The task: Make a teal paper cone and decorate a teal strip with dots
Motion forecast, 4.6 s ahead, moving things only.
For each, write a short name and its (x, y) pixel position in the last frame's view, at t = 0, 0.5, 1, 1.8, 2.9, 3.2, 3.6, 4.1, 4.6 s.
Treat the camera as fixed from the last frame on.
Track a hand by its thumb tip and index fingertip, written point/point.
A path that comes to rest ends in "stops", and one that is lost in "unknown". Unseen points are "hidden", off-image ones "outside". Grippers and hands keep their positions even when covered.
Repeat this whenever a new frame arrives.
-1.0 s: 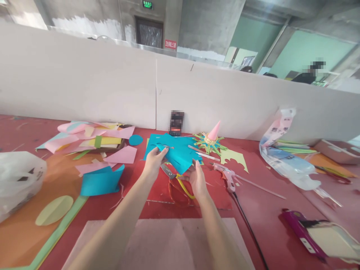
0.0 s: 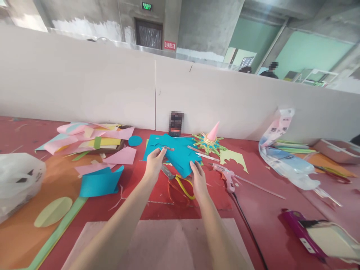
teal paper cone: (182, 160) (181, 160) (180, 160) (180, 162) (185, 158) (191, 159) (192, 158) (193, 161) (193, 163)
left hand: (168, 147)/(170, 150) (169, 147)/(170, 151) (168, 146)/(171, 146) (169, 146)/(175, 145) (168, 146)/(174, 147) (176, 159)/(177, 159) (180, 167)/(179, 166) (186, 173)/(186, 174) (187, 174)/(186, 175)
right hand: (192, 163)/(192, 157) (190, 164)/(191, 155) (179, 170)/(189, 155) (186, 166)/(182, 161) (191, 163)/(193, 156) (199, 162)/(198, 157) (204, 160)/(201, 153) (187, 165)/(184, 160) (189, 164)/(185, 159)

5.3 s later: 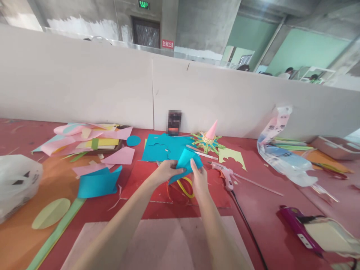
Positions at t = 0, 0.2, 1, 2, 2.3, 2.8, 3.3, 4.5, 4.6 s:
left hand: (186, 170)/(185, 168) (186, 167)/(186, 166) (184, 163)/(179, 165) (186, 168)/(183, 160) (183, 161)/(180, 163) (184, 162)/(180, 164) (183, 163)/(180, 164) (179, 163)/(176, 162) (176, 160)/(174, 160)
right hand: (192, 162)/(189, 157) (193, 162)/(191, 156) (192, 162)/(190, 157) (193, 162)/(192, 158) (192, 162)/(191, 158) (192, 162)/(191, 158) (192, 163)/(191, 159) (191, 163)/(192, 167) (196, 161)/(196, 166)

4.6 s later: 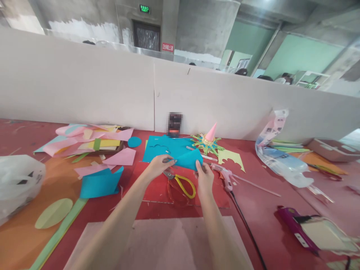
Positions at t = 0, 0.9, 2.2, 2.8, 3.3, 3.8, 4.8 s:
teal paper cone: (188, 160) (182, 156) (180, 156) (178, 156) (177, 155) (158, 145) (172, 152)
scissors with yellow and red handles: (178, 182) (178, 182) (178, 182) (178, 182) (178, 182) (176, 181) (192, 165)
left hand: (177, 161)/(175, 161) (170, 150)/(168, 155) (179, 156)/(177, 158) (183, 161)/(180, 159) (183, 161)/(179, 160) (166, 147)/(163, 145) (174, 152)/(171, 152)
right hand: (197, 162)/(196, 166) (190, 164)/(191, 167) (189, 164)/(193, 173) (189, 164)/(192, 173) (190, 164)/(187, 170) (179, 185)/(182, 181) (186, 166)/(188, 168)

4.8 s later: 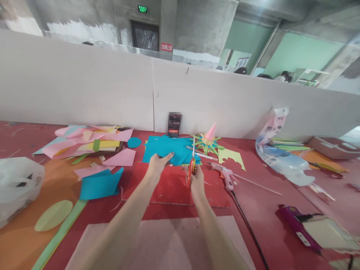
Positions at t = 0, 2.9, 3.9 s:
teal paper cone: (172, 151) (169, 136) (170, 138)
scissors with yellow and red handles: (192, 165) hidden (185, 170)
left hand: (173, 152)/(171, 152) (174, 138)/(170, 135) (175, 138)/(172, 136)

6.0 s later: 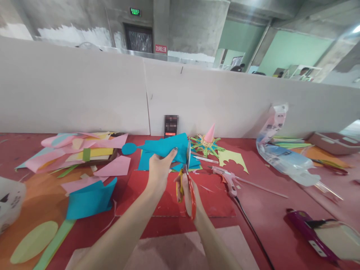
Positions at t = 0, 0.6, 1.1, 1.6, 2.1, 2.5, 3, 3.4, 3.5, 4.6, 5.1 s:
teal paper cone: (170, 147) (170, 147) (169, 147) (174, 149) (174, 149) (173, 148) (173, 148) (174, 150) stops
left hand: (179, 149)/(176, 149) (178, 149)/(175, 146) (178, 148)/(175, 147) (180, 149)/(179, 150) (180, 150)/(179, 150) (180, 149)/(179, 150) (180, 149)/(178, 149) (180, 150)/(179, 151) (180, 150)/(179, 149) (183, 151)/(182, 154) (182, 151)/(181, 153)

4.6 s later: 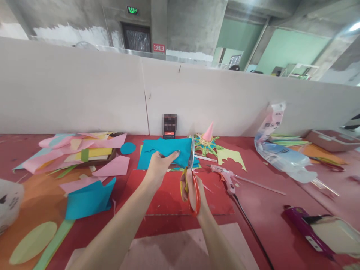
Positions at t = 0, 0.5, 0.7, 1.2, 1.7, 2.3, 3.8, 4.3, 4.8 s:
teal paper cone: (175, 150) (175, 150) (170, 148) (170, 144) (145, 150) (155, 153) stops
scissors with yellow and red handles: (191, 176) (191, 176) (193, 172) (194, 167) (186, 178) (183, 177) (187, 178) (182, 179) (181, 180)
left hand: (181, 150)/(180, 153) (180, 150)/(179, 152) (176, 147)/(175, 150) (170, 144)/(171, 147) (153, 156)/(149, 154) (157, 150)/(150, 143) (187, 165)/(187, 166) (153, 156)/(152, 153) (120, 166)/(110, 156)
right hand: (188, 171)/(182, 182) (185, 173)/(184, 185) (188, 170)/(187, 182) (195, 174)/(196, 170) (187, 184)/(187, 176) (189, 176)/(187, 178) (191, 176)/(189, 180) stops

